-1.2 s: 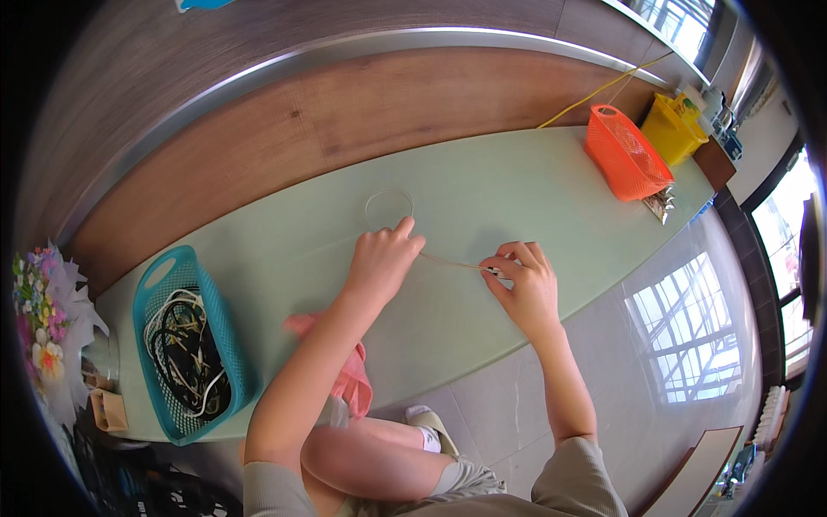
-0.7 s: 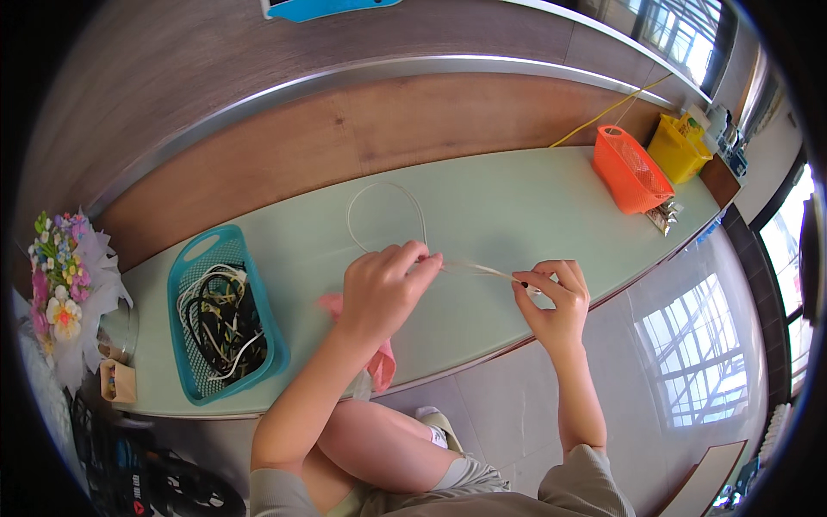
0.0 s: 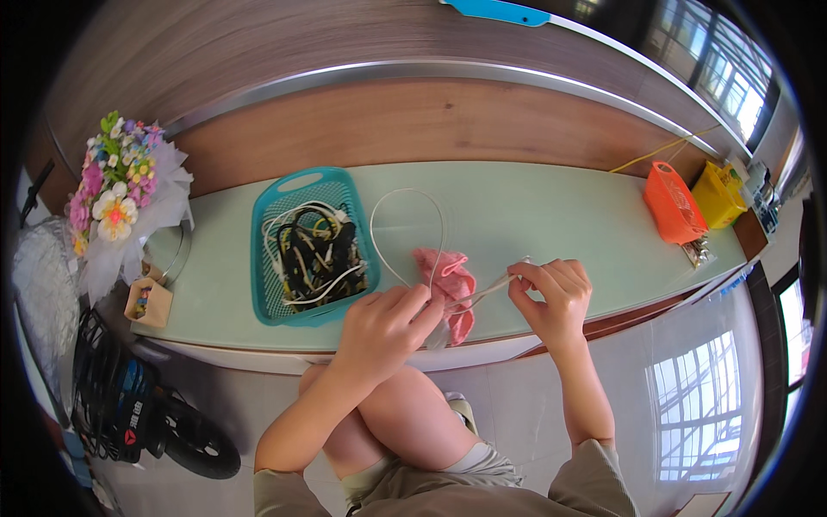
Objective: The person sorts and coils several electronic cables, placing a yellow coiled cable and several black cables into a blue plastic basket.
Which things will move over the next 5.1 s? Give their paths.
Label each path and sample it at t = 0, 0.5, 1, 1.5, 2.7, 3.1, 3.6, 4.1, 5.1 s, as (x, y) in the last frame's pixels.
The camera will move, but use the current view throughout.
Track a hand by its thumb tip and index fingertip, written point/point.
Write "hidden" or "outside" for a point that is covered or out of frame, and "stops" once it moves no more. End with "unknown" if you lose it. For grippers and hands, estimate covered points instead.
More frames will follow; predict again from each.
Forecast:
white charging cable: (433, 282) (332, 309) (311, 277) (300, 266) (317, 255) stops
left hand: (427, 308)/(434, 304) (331, 322)/(328, 320) (307, 292)/(302, 286) (303, 266)/(303, 260) (308, 218)/(305, 199) (330, 201)/(322, 199) (332, 192)/(329, 195) (315, 200)/(314, 181) (253, 296)/(262, 309)
right hand: (520, 276)/(516, 274) (394, 254)/(385, 247) (334, 213)/(322, 207) (338, 222)/(328, 218) (346, 283)/(362, 269) (336, 275)/(330, 255) (341, 297)/(362, 288) (367, 286)/(372, 282) (371, 268)/(378, 277)

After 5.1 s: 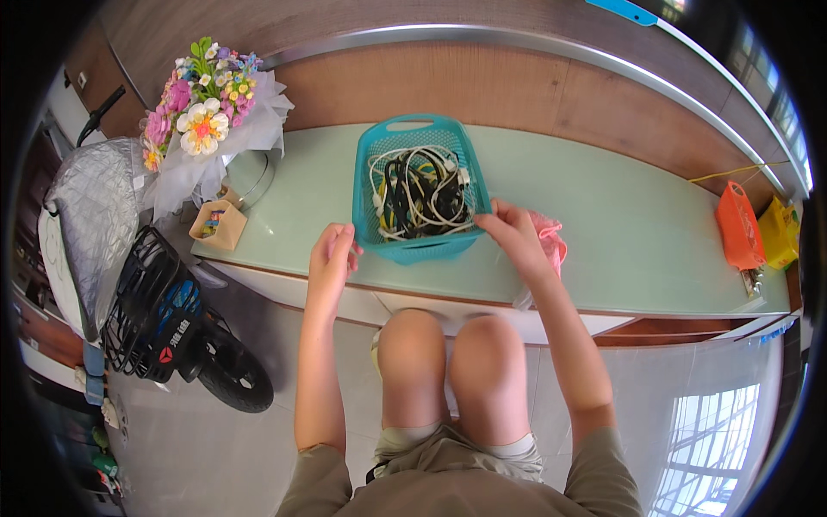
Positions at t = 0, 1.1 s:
left hand: (350, 223)/(355, 239) (368, 246)/(356, 265)
right hand: (475, 216)/(479, 227) (482, 235)/(489, 243)

